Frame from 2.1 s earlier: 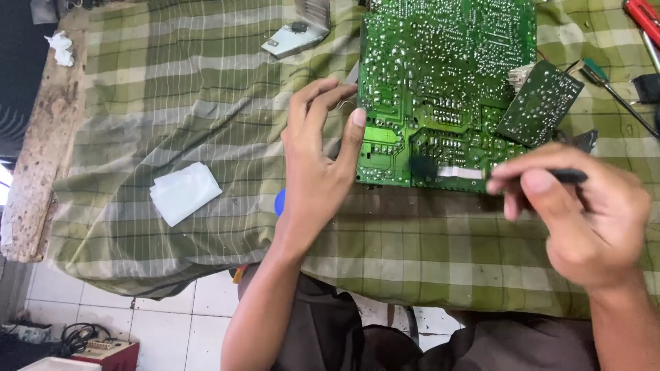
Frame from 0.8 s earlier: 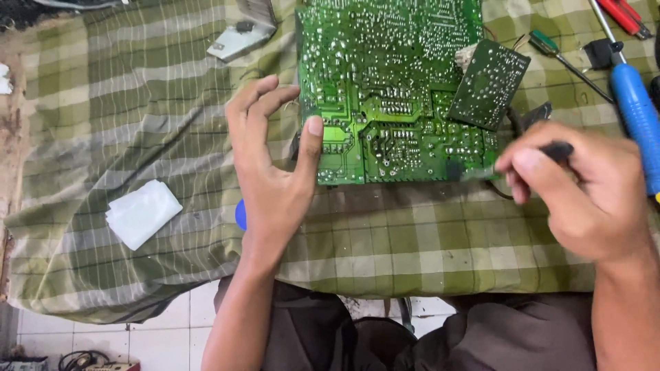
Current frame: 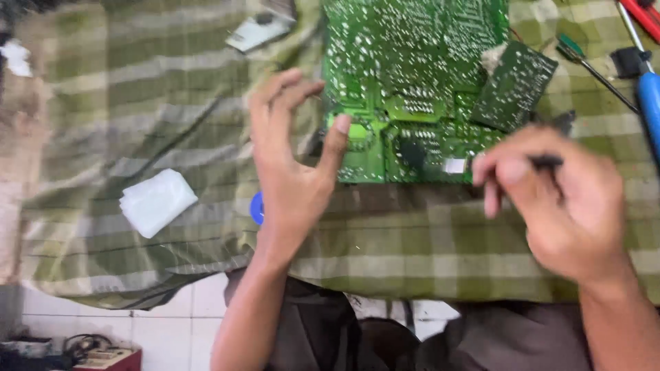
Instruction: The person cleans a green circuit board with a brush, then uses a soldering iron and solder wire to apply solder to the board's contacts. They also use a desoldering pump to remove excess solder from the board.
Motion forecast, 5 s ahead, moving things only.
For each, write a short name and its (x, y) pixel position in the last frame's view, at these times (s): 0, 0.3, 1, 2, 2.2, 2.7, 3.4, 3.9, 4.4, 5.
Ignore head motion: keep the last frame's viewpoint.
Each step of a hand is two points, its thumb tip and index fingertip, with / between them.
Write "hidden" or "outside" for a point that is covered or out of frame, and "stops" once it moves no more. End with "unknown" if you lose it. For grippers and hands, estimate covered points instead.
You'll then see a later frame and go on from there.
small black-handled brush: (480, 164) (464, 158) (540, 147) (558, 160) (540, 171) (520, 170) (488, 150) (463, 150) (407, 194) (481, 194)
large green circuit board: (415, 70) (415, 70) (420, 73) (432, 72) (433, 68) (435, 67) (427, 67) (424, 68) (415, 74) (410, 71)
left hand: (344, 119)/(320, 85) (341, 120)/(320, 87) (343, 120)/(323, 89) (351, 118)/(331, 87) (353, 119)/(332, 87) (355, 118)/(334, 87) (351, 118)/(330, 86) (348, 120)/(327, 86) (306, 113)/(307, 85) (323, 115)/(309, 90)
right hand: (507, 168)/(485, 176) (488, 162)/(474, 160) (581, 125)/(536, 149) (585, 141)/(562, 152) (560, 155)/(541, 170) (546, 155)/(525, 168) (519, 155)/(490, 157) (496, 159)/(475, 156) (439, 211)/(413, 204) (512, 193)/(489, 198)

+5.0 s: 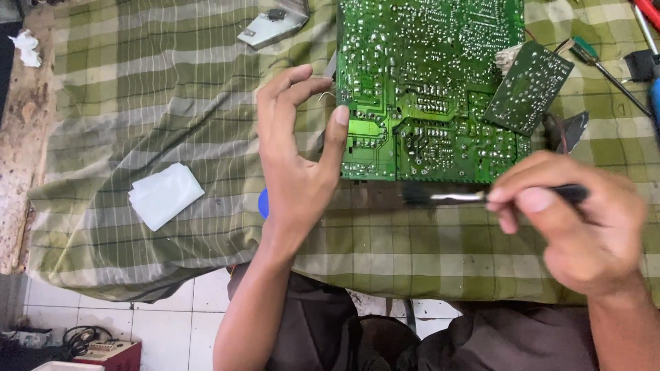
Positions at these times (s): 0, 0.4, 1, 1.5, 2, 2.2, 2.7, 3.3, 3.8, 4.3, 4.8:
small black-handled brush: (493, 196) (523, 157) (546, 170) (597, 142) (553, 165) (554, 158) (542, 153) (545, 177) outside (612, 149) (612, 149)
large green circuit board: (431, 70) (434, 73) (431, 72) (435, 72) (437, 67) (437, 70) (436, 70) (439, 69) (438, 74) (443, 62) (418, 7)
left hand: (341, 112)/(326, 86) (348, 112)/(333, 85) (349, 117)/(333, 86) (353, 118)/(337, 87) (360, 115)/(344, 86) (362, 116)/(342, 86) (374, 121)/(353, 90) (392, 125)/(372, 95) (465, 204)/(450, 138) (458, 160)/(492, 154) (457, 127)/(458, 74)
right hand: (525, 196)/(501, 200) (554, 150)/(531, 157) (578, 151)/(552, 165) (618, 124)/(601, 140) (570, 155)/(549, 168) (585, 150)/(560, 155) (570, 142)/(548, 153) (575, 170)/(549, 186) outside (514, 202)/(564, 176) (456, 147)/(467, 124)

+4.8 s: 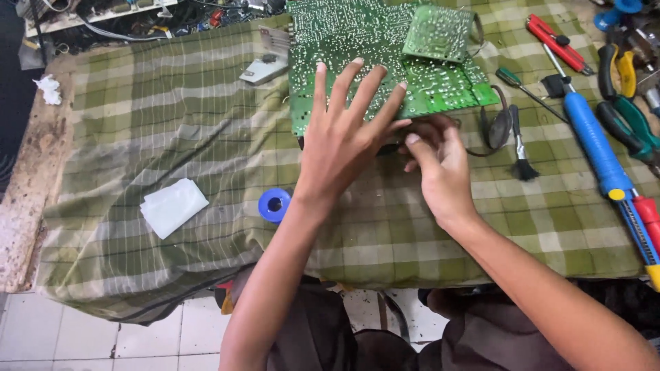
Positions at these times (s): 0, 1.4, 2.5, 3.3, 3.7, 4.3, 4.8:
small black-handled brush: (519, 142) (519, 142) (519, 142) (520, 137) (578, 143) (468, 207) (455, 215)
large green circuit board: (376, 46) (386, 57) (390, 77) (391, 93) stops
black cylindrical capacitor: hidden hidden (432, 179) (453, 221) (440, 216) (421, 209) (413, 203)
left hand: (409, 121)/(402, 82) (411, 123)/(396, 90) (406, 183)/(427, 149) (443, 244)/(441, 213) (440, 228)/(450, 208) (411, 227)/(422, 187) (401, 227)/(399, 196)
right hand: (411, 137)/(418, 121) (405, 141)/(408, 139) (429, 188)/(442, 163) (512, 146)/(522, 144) (576, 142)/(590, 148) (456, 215)/(453, 209) (443, 228)/(441, 221)

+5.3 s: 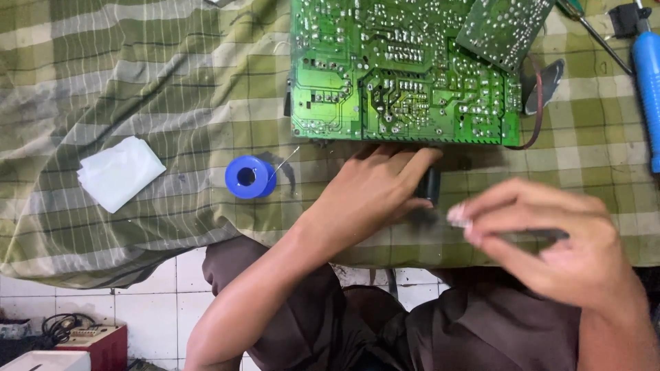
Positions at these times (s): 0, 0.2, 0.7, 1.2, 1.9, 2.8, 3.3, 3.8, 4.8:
small black-handled brush: (480, 226) (506, 181) (486, 232) (476, 214) (505, 244) (594, 185) (567, 245) (604, 200) (577, 220)
black cylindrical capacitor: (429, 185) (433, 190) (430, 189) (420, 189) (442, 194) (452, 182) (453, 166) (438, 189) (450, 206)
left hand: (427, 210)/(428, 155) (428, 221)/(439, 166) (418, 215)/(442, 157) (403, 207)/(425, 161) (437, 225)/(433, 172) (436, 231)/(439, 138) (445, 211)/(464, 133) (451, 233)/(420, 166) (463, 244)/(408, 201)
right hand: (468, 247)/(467, 234) (490, 190)/(485, 185) (467, 255)/(466, 244) (456, 230)/(456, 228) (486, 264)/(486, 249) (582, 194)/(579, 194) (530, 250)/(539, 251) (606, 211)/(632, 198) (547, 221)/(557, 228)

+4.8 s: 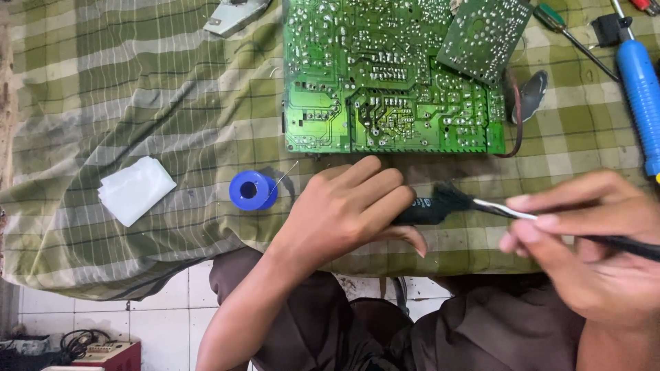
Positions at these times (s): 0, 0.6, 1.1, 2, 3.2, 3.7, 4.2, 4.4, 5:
small black-handled brush: (541, 221) (556, 216) (521, 228) (519, 240) hidden (624, 13) stops
large green circuit board: (393, 43) (393, 43) (393, 43) (393, 43) (393, 43) (393, 43) (380, 33) stops
small green circuit board with white socket: (485, 37) (485, 37) (485, 37) (485, 37) (485, 37) (485, 37) (477, 37) (481, 35) (631, 88)
black cylindrical capacitor: (418, 209) (405, 190) (400, 186) (391, 184) (231, 18) (201, 24) stops
left hand: (438, 245)/(387, 207) (425, 232)/(387, 192) (420, 211)/(390, 194) (392, 219)/(380, 189) (211, 58)/(198, 12) (310, 88)/(237, 26) (288, 83)/(242, 36) (275, 84)/(218, 32) (244, 98)/(232, 56)
right hand: (521, 223)/(530, 229) (538, 216)/(543, 229) (500, 236)/(517, 234) (501, 253)/(511, 242) unknown

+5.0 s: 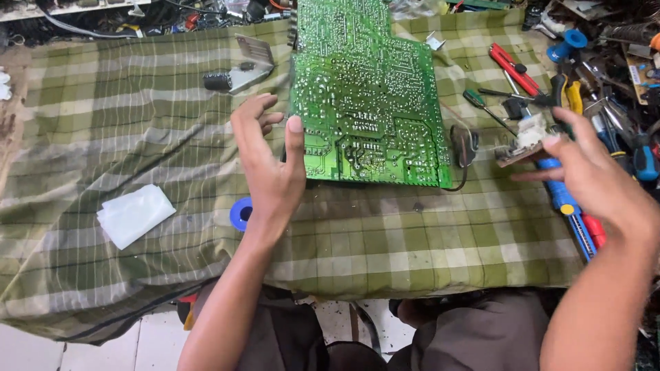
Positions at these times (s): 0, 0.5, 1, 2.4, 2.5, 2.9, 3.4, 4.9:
large green circuit board: (366, 93) (364, 94) (359, 94) (471, 69) (470, 64) (470, 58) (484, 59) (406, 108)
small green circuit board with white socket: (531, 144) (515, 139) stops
left hand: (292, 120)/(275, 98) (279, 119)/(279, 100) (228, 126)/(256, 112) (294, 147)/(299, 131) (296, 148)/(301, 132) (293, 150)/(300, 137) (306, 147)/(305, 134) (347, 161)/(361, 152)
right hand: (550, 139)/(556, 109) (399, 216)/(417, 125) (365, 162)/(308, 139) outside/(502, 34) outside/(505, 21) outside (485, 35)/outside (405, 211)/(404, 183)

